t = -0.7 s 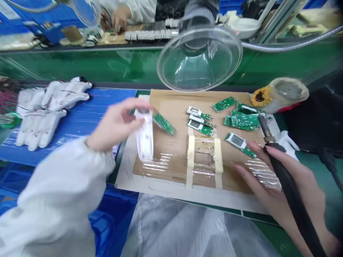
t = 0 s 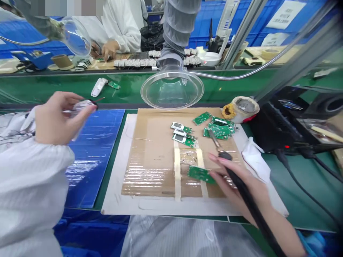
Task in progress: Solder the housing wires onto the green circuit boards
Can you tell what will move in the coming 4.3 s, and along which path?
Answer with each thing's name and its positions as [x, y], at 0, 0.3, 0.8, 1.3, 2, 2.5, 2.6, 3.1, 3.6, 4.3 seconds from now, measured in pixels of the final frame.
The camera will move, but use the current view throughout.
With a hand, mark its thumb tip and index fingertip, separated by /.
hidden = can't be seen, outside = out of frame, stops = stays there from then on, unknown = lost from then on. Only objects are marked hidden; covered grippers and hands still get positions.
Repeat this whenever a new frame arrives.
black soldering iron: [238, 182] [214, 175] [210, 178] [209, 177] [237, 189] [237, 188] [235, 186] [228, 195] [215, 183] [239, 187]
white plastic housing with wires: [80, 114] [154, 164] [163, 188] [164, 197] [165, 202] [164, 202] [164, 201] [162, 199] [161, 197] [160, 200]
green circuit board: [202, 174] [193, 170] [192, 169] [191, 170] [194, 169] stops
left hand: [96, 108]/[86, 104] [167, 153]/[158, 152] [177, 152]/[177, 155] [180, 164]/[181, 167] [179, 165]/[177, 170] [178, 165]/[177, 170] [178, 164]/[176, 169] [178, 163]/[176, 168] [175, 161]/[180, 164] [180, 164]/[178, 168]
right hand: [213, 176]/[219, 157] [197, 173]/[196, 156] [198, 176]/[192, 158] [187, 166]/[188, 151] [217, 180]/[213, 175] [224, 178]/[215, 172] [220, 177]/[214, 172] [213, 188]/[207, 177] [197, 176]/[195, 162] [226, 182]/[216, 173]

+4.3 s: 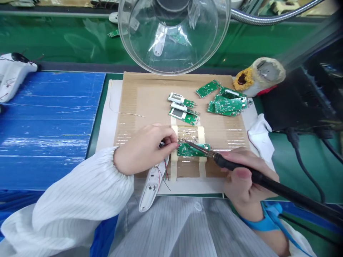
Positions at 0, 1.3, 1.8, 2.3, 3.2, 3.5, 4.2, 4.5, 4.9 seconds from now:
black soldering iron: [255, 176] [221, 161] [221, 164] [220, 163] [218, 162] [226, 163] [246, 163] [243, 167] [251, 166]
white plastic housing with wires: [152, 184] [162, 167] [162, 167] [162, 167] [162, 167] [142, 140] [136, 145] stops
left hand: [177, 144]/[175, 148] [179, 147]/[183, 146] unknown
right hand: [236, 168]/[224, 156] [195, 153]/[200, 138] [196, 153]/[195, 138] unknown

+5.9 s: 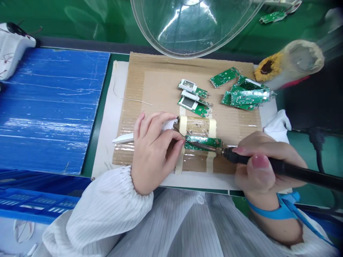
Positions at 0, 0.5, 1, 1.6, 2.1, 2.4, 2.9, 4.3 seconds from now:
black soldering iron: [268, 163] [265, 166] [272, 170] [266, 158] [262, 160] [266, 161] hidden [232, 174]
white plastic housing with wires: [142, 134] [142, 135] [143, 135] [145, 129] [144, 129] [144, 130] [146, 129] [171, 172]
left hand: [180, 139]/[181, 142] [180, 141]/[180, 145] [180, 143]/[180, 145] [176, 137]/[179, 141] [178, 136]/[178, 140] [177, 137]/[179, 140] [179, 138]/[181, 141] [166, 196]/[176, 161]
right hand: [250, 152]/[240, 149] [244, 156]/[237, 153] [261, 158]/[244, 156] [253, 148]/[240, 149] [247, 150]/[234, 147] [253, 149]/[240, 148] unknown

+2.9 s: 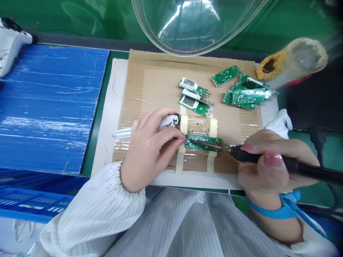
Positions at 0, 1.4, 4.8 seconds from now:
black soldering iron: hidden [234, 175] [305, 128]
white plastic housing with wires: [146, 128] [174, 177] [188, 205]
left hand: [180, 137]/[182, 141] [166, 196]/[177, 161] [173, 146]/[192, 152]

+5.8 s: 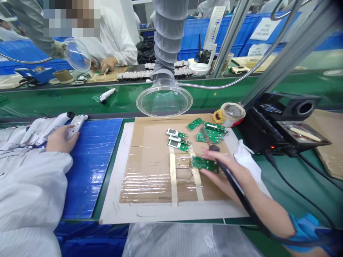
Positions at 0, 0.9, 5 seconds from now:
black soldering iron: [225, 170] [202, 188] hidden
white plastic housing with wires: [74, 128] [158, 189] [159, 194]
green circuit board: [204, 164] [184, 173] hidden
left hand: [82, 129]/[77, 128] [160, 157]/[162, 156] [173, 170]/[173, 173]
right hand: [205, 168]/[205, 150] [199, 183]/[183, 172] unknown

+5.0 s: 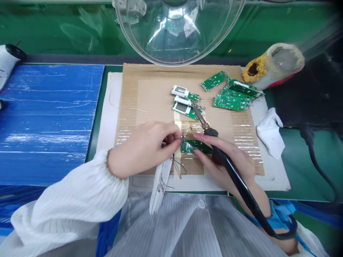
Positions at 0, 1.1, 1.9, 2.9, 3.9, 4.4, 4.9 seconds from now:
black soldering iron: hidden hidden [253, 159] [268, 154] [264, 157] [253, 159] [275, 155]
white plastic housing with wires: [161, 182] [140, 137] stops

